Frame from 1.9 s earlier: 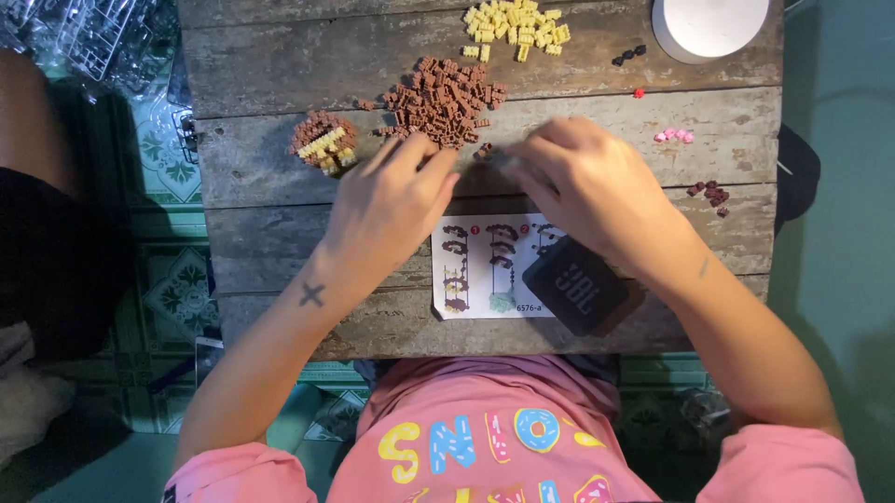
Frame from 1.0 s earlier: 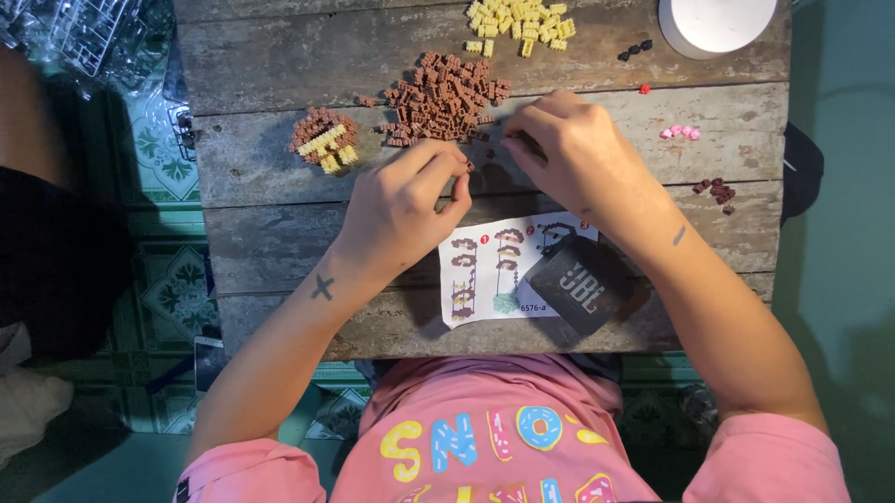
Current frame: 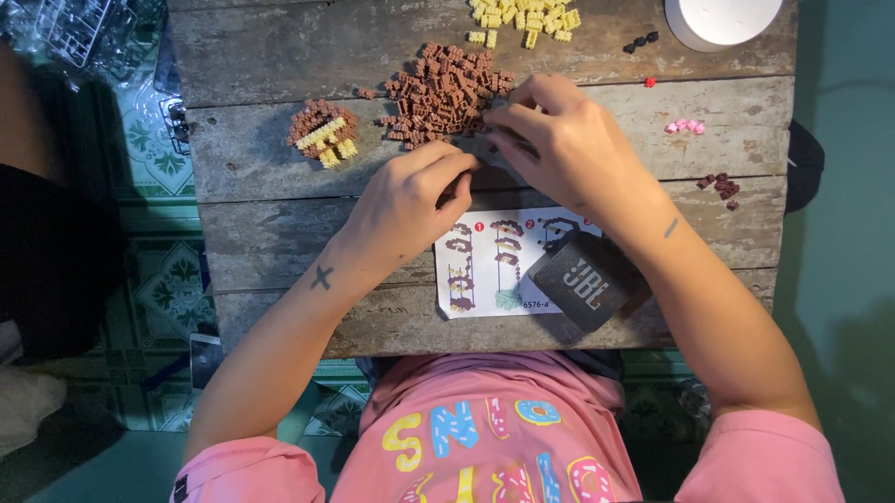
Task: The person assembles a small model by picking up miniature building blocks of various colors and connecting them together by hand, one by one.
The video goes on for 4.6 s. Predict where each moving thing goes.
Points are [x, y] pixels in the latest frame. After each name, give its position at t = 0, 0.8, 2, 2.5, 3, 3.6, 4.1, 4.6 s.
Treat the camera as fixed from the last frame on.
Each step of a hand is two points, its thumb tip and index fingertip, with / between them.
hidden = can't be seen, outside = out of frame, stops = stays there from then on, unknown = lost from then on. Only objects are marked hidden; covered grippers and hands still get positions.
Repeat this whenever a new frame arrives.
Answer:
small pink block: hidden hidden hidden hidden hidden hidden [537, 152] [516, 161]
left hand: [463, 177]/[474, 163] [470, 183]/[472, 165] [462, 174]/[471, 166] [462, 172]/[470, 164] [471, 183]/[467, 178] [477, 186]/[469, 184] [480, 191]/[480, 177] [476, 180]/[479, 177]
right hand: [496, 135]/[491, 114] [501, 132]/[507, 123] [494, 181]/[493, 179] [492, 179]/[487, 174] [623, 107]/[604, 110] [660, 126]/[660, 116] [548, 143]/[545, 152] [524, 177]/[520, 168]

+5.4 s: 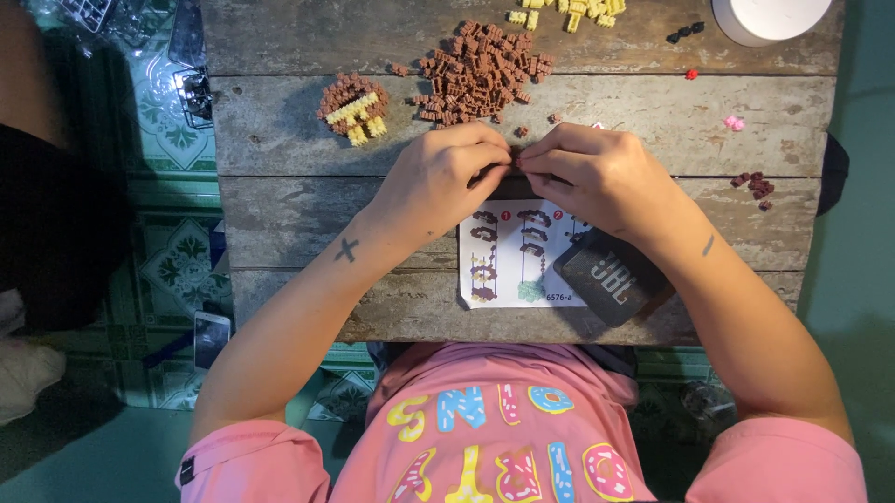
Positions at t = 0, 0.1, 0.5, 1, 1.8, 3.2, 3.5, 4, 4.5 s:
small pink block: [598, 126] [598, 126] [598, 126] [598, 126] [598, 126] [598, 126] [598, 126] [584, 133] [569, 139]
right hand: [530, 175]/[529, 167] [531, 175]/[530, 167] [528, 172]/[529, 166] [530, 175]/[528, 167] [531, 174]/[533, 170] [532, 173]/[531, 164] [642, 115]/[641, 107] [598, 132]/[587, 131] [574, 143]/[574, 137]

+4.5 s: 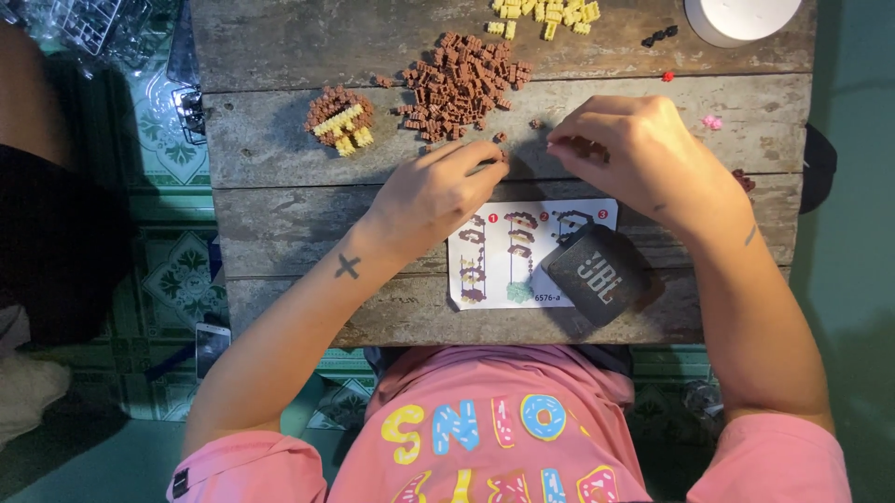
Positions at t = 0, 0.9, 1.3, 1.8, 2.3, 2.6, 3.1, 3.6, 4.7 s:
small pink block: [550, 144] [507, 166] hidden hidden hidden [512, 167] stops
right hand: [555, 148]/[555, 142] [521, 179]/[523, 169] [521, 176]/[523, 168] [524, 180]/[524, 173] [527, 181]/[522, 167] [662, 80]/[663, 60] [581, 51]/[564, 23] [584, 84]/[580, 77] [539, 172]/[538, 166]

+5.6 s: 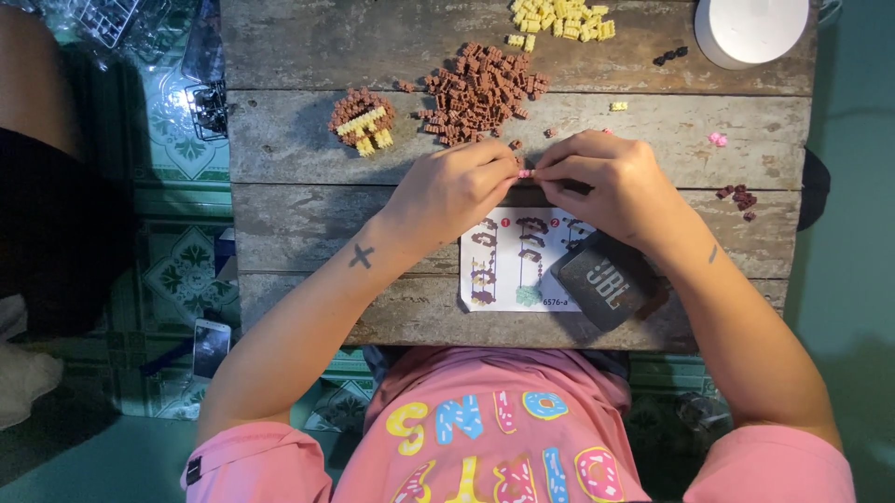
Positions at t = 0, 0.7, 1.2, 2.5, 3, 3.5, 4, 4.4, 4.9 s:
small red block: [607, 130] [607, 130] hidden [546, 174] [547, 174] hidden hidden hidden hidden
right hand: [541, 186]/[543, 174] [543, 187]/[542, 180] [609, 139]/[610, 130] [556, 186]/[557, 175] [556, 183]/[559, 175] [557, 186]/[557, 177] [557, 188]/[557, 179] [558, 185]/[558, 175] [556, 188]/[556, 185]

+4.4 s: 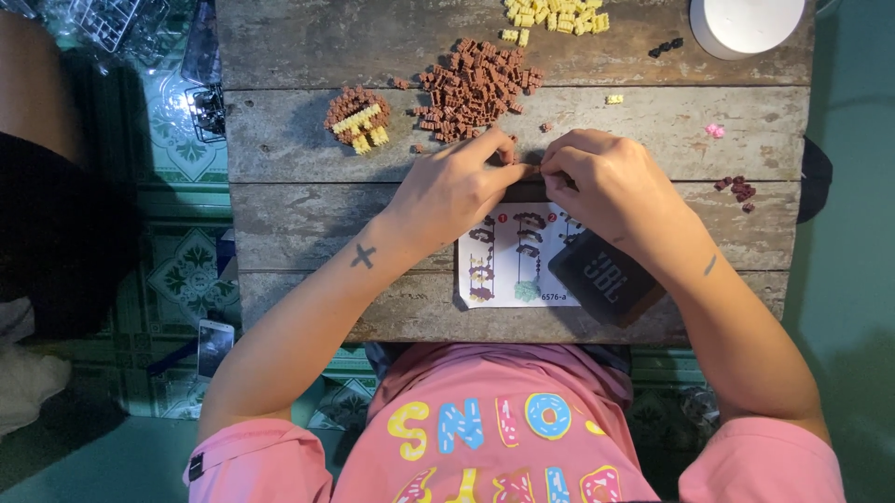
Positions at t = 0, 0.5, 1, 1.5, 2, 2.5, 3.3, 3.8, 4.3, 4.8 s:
small yellow block: [614, 99] [614, 99] [614, 99] [614, 99] [614, 99] [614, 99] [602, 103] [614, 110] [582, 137] [548, 165]
left hand: [502, 176]/[517, 179] [500, 175]/[515, 180] [503, 175]/[513, 181] [506, 178]/[519, 180] [506, 178]/[523, 175] [505, 177]/[519, 175] [502, 174]/[523, 166] [483, 158]/[523, 163] [504, 163]/[535, 163] [496, 168]/[523, 165]
right hand: [555, 180]/[555, 170] [554, 183]/[554, 180] [553, 181]/[554, 174] [549, 176]/[550, 165] [565, 172]/[561, 163] [554, 174]/[554, 168] [607, 111]/[610, 97] [629, 110]/[615, 107] [569, 161]/[570, 160] [560, 173]/[557, 170]

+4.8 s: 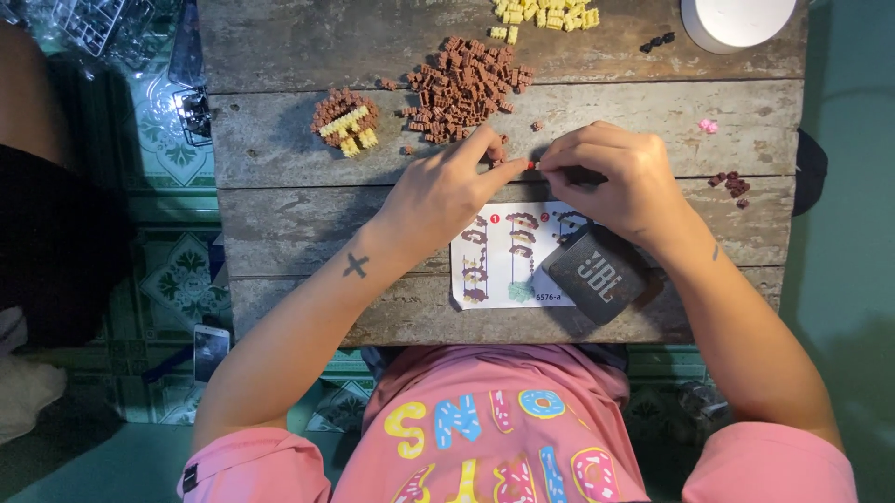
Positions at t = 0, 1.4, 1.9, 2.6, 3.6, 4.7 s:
small pink block: [710, 127] hidden hidden [532, 168] [528, 170] [572, 143]
left hand: [487, 168]/[514, 165] [458, 166]/[517, 155] [526, 176]/[534, 160] [520, 176]/[526, 159] [519, 173]/[519, 159] [517, 176]/[519, 167]
right hand: [551, 173]/[548, 170] [696, 134]/[700, 129] [555, 169]/[555, 169] [538, 174]/[541, 176] [537, 171]/[537, 175] [576, 152]/[580, 149]

